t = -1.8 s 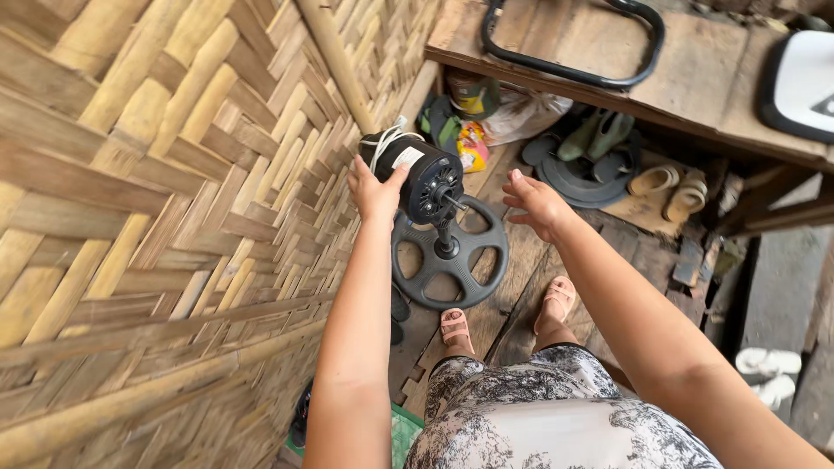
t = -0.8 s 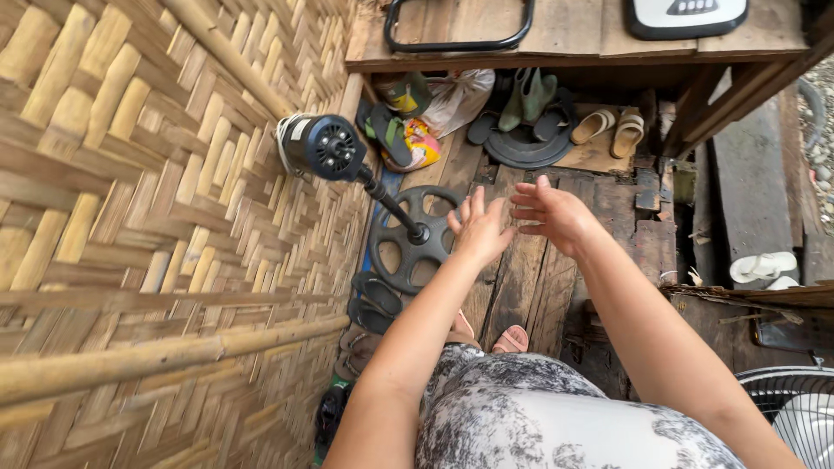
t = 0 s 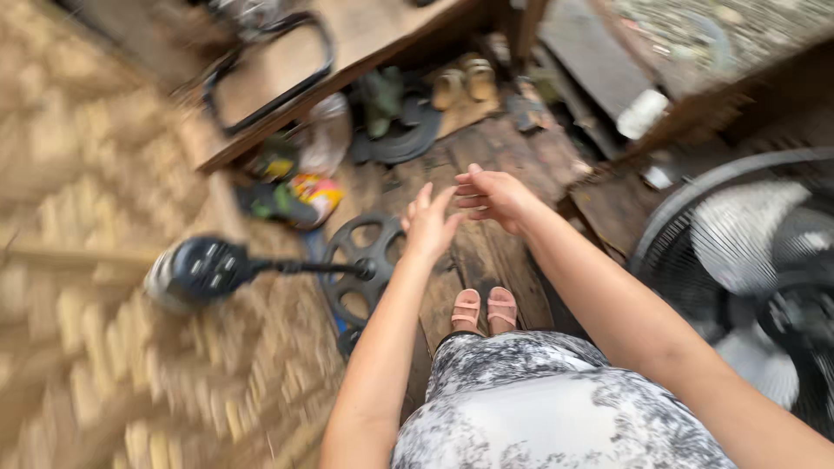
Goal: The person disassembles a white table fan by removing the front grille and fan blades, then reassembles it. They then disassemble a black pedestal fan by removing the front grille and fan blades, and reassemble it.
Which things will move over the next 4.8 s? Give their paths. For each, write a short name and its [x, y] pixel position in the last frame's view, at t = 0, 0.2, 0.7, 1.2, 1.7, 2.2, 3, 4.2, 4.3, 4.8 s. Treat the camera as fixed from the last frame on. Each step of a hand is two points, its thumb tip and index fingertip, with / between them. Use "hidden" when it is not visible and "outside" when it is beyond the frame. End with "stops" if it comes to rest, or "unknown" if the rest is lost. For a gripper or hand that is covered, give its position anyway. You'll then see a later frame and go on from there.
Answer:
black wire rear fan grille: [798, 313] [798, 313] [798, 313] [798, 313] [769, 304] [792, 308] [820, 183] [588, 117] [587, 117] [529, 105]
black plastic ring lock nut: hidden hidden hidden hidden [747, 319] [747, 319] [747, 319] [705, 251] [740, 249] [658, 228]
left hand: [462, 221]/[454, 191] [531, 230]/[542, 201] [677, 314]/[704, 300] [679, 297]/[696, 278] [635, 259]/[619, 237] [665, 250]/[653, 242] [623, 197]/[622, 187] [470, 195]/[462, 182] [467, 196]/[460, 181] [400, 203]/[398, 188]
right hand: [476, 170]/[461, 185] [571, 194]/[548, 201] [735, 318]/[698, 306] [743, 319]/[725, 308] [755, 351]/[766, 338] [771, 357]/[782, 345] outside [731, 247]/[716, 235] [772, 247]/[746, 232] [653, 210]/[665, 199]

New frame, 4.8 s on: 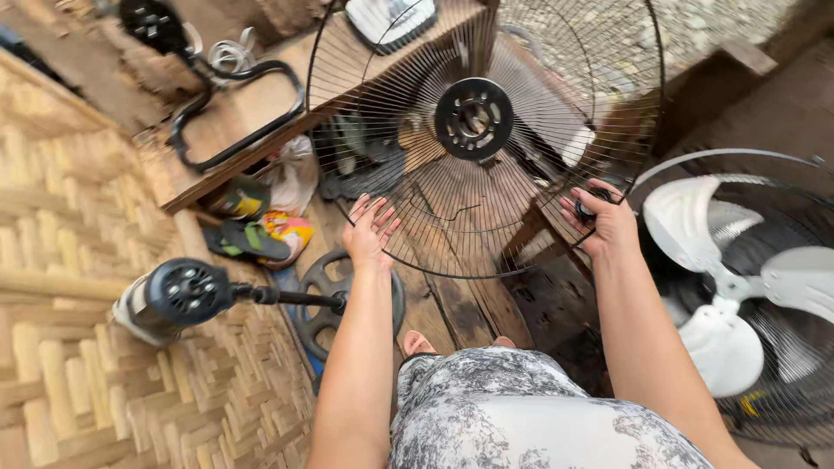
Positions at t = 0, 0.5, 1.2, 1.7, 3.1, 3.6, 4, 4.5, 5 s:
black wire rear fan grille: [473, 119] [327, 122] [147, 258] [138, 251] [212, 340] [211, 344] [198, 341] [179, 346] [156, 361]
black plastic ring lock nut: [590, 205] [461, 178] [327, 182] [319, 205] [339, 239] [343, 250] [338, 253] [288, 238] hidden
left hand: [369, 209]/[366, 197] [237, 264]/[232, 246] [187, 423]/[169, 410] [248, 375]/[206, 375] [40, 444]/[23, 432] [23, 437]/[10, 420] [20, 429]/outside [9, 405]/outside [5, 424]/outside
right hand: [584, 191]/[592, 182] [461, 152]/[456, 158] [306, 171]/[303, 173] [301, 192]/[301, 200] [314, 242]/[321, 242] [319, 253]/[327, 255] [313, 253]/[322, 258] [274, 254]/[270, 228] [223, 338]/[191, 323]

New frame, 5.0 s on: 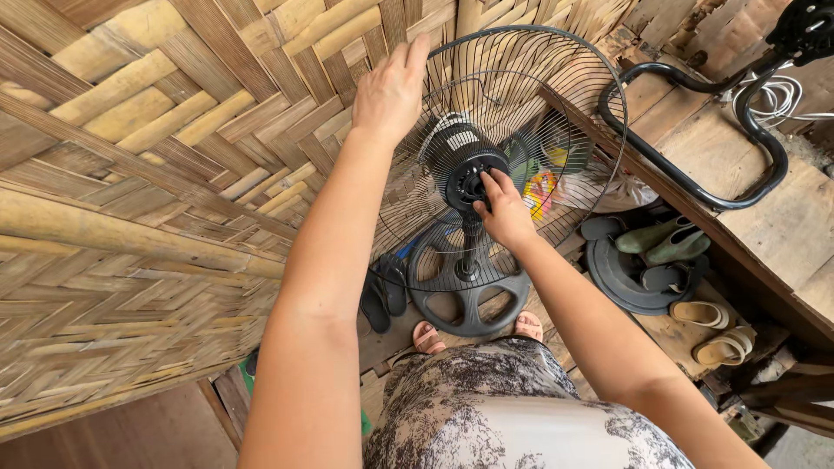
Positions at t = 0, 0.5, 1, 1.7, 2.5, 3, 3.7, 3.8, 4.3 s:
black wire rear fan grille: [480, 180] [475, 169] [466, 173] [477, 164] [528, 127] [528, 120] [531, 124] stops
black plastic ring lock nut: hidden hidden hidden [498, 198] [530, 139] [525, 128] [527, 134] stops
left hand: [410, 74]/[419, 42] [456, 199]/[458, 169] [453, 203]/[461, 162] [455, 189]/[465, 157] [493, 143]/[520, 101] [490, 138]/[520, 94] [495, 137]/[520, 103] stops
right hand: [476, 205]/[485, 172] [471, 205]/[482, 168] [473, 203]/[480, 169] [481, 212]/[505, 174] [512, 155]/[545, 126] [508, 145]/[540, 116] [506, 145]/[539, 130] stops

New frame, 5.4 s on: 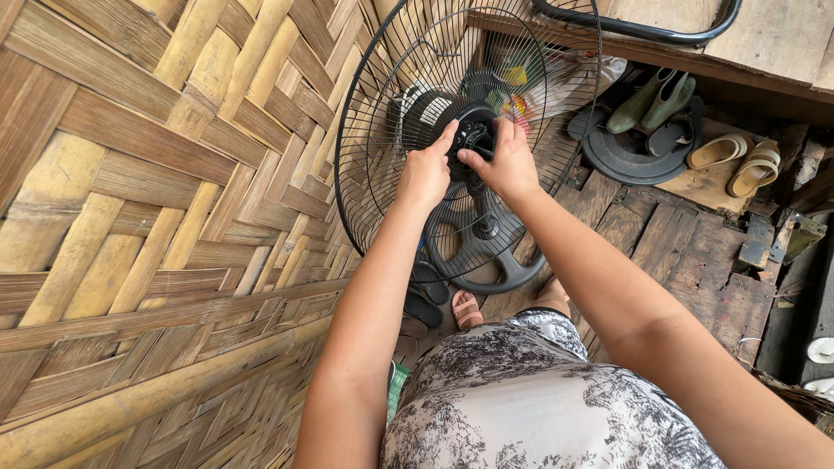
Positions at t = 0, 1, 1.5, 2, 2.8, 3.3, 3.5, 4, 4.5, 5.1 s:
black wire rear fan grille: [473, 137] [478, 140] [480, 142] [478, 141] [480, 143] [476, 144] [479, 145] [485, 148] stops
black plastic ring lock nut: [480, 141] [486, 144] [486, 145] [483, 146] [486, 148] [482, 150] [485, 151] [490, 152] stops
left hand: [443, 164]/[454, 119] [448, 167]/[460, 123] [450, 166]/[463, 124] [450, 168]/[461, 125] [447, 166]/[462, 124] [448, 164]/[460, 125] [452, 166]/[464, 127] [453, 167]/[469, 126] [452, 170]/[471, 128] [459, 171]/[476, 130]
right hand: [463, 158]/[496, 128] [481, 142]/[504, 135] [482, 147]/[500, 146] [472, 167]/[496, 137] [503, 123]/[508, 131] [500, 138]/[501, 147] [504, 130]/[507, 134] [490, 150]/[511, 131] [481, 160]/[506, 137] [504, 138]/[513, 164]

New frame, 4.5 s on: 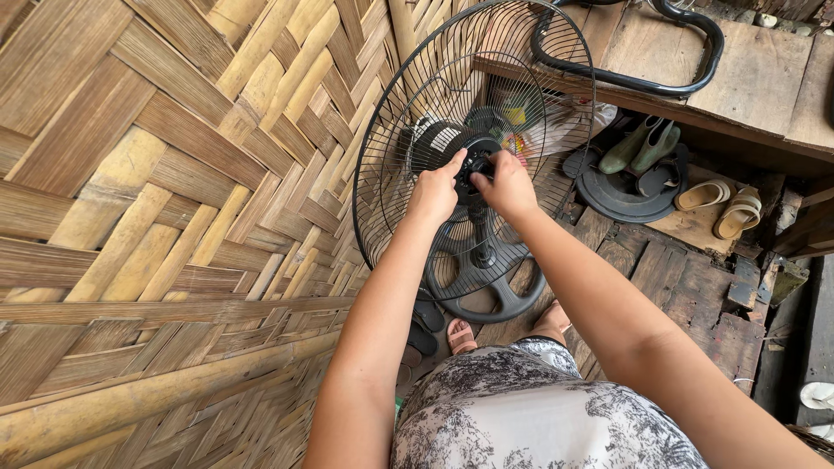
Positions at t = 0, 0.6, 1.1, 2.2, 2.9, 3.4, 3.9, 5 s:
black wire rear fan grille: [478, 167] [479, 168] [493, 187] [510, 189] stops
black plastic ring lock nut: [481, 171] [472, 173] [492, 189] [509, 184] [497, 183] [503, 187] stops
left hand: [446, 188]/[463, 149] [453, 188]/[469, 151] [480, 99]/[495, 50] [465, 115]/[471, 65] [468, 112]/[472, 68] [465, 111]/[472, 64] stops
right hand: [473, 178]/[496, 157] [493, 159]/[501, 183] [503, 174]/[520, 192] [524, 196]/[535, 193] [508, 211]/[537, 220] [499, 224]/[529, 200] [526, 183]/[521, 218] [502, 199]/[525, 194]

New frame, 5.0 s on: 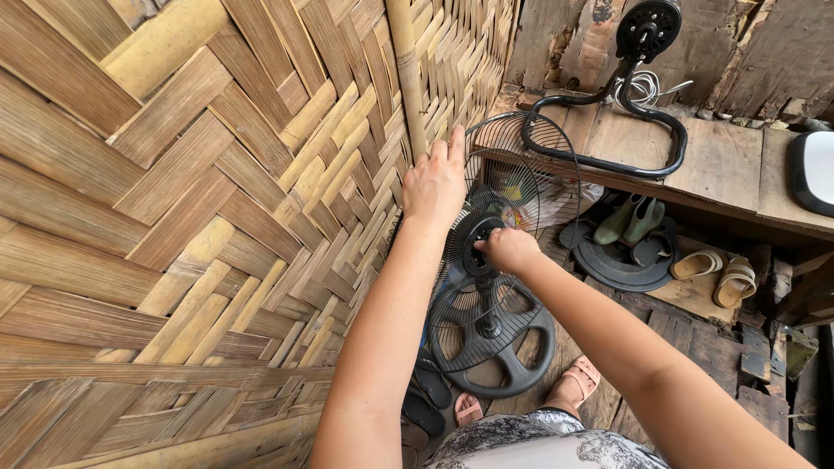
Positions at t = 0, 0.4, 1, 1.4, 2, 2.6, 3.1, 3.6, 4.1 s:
black wire rear fan grille: [483, 241] [483, 240] [481, 247] [481, 247] [456, 205] [456, 205] [456, 205] [456, 205] hidden
black plastic ring lock nut: [486, 244] [485, 243] [480, 254] [478, 255] [479, 233] [479, 210] [479, 210] hidden hidden
left hand: [449, 167]/[454, 125] [449, 164]/[455, 123] [452, 169]/[456, 129] [452, 168]/[457, 129] [479, 204]/[487, 177] [515, 298]/[522, 272] [535, 314]/[540, 296] [615, 452]/[642, 454] outside
right hand: [478, 247]/[499, 243] [495, 226]/[499, 251] [476, 259]/[506, 246] [477, 256]/[506, 249] [503, 270]/[521, 257] [527, 270]/[526, 265] [549, 282]/[547, 280] [651, 456]/[644, 449] outside

